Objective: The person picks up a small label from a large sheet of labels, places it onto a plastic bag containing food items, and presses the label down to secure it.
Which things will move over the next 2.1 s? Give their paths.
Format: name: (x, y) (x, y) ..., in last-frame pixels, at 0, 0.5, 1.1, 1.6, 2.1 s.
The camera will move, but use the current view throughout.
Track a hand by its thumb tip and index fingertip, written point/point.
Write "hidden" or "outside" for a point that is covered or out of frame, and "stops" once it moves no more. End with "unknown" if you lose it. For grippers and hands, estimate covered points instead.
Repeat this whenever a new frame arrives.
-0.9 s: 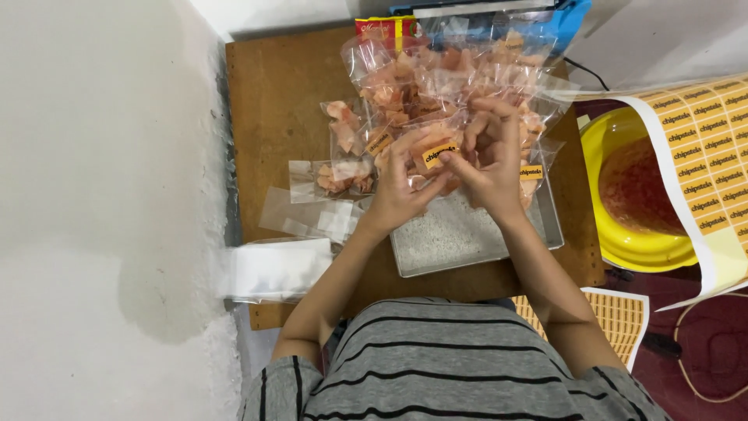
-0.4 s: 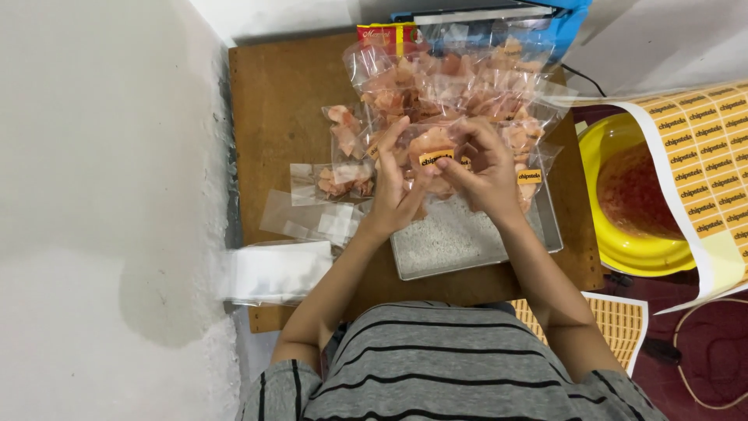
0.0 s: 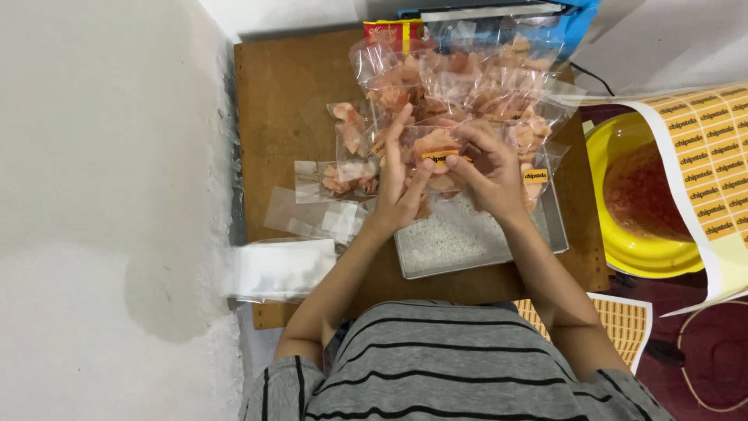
left hand: (427, 160)/(405, 107) (425, 159)/(436, 119) (427, 156)/(437, 123) (424, 156)/(438, 131) (439, 160)/(442, 125)
right hand: (444, 158)/(449, 134) (451, 151)/(445, 123) (454, 153)/(459, 118) (455, 151)/(457, 125) (453, 151)/(455, 123)

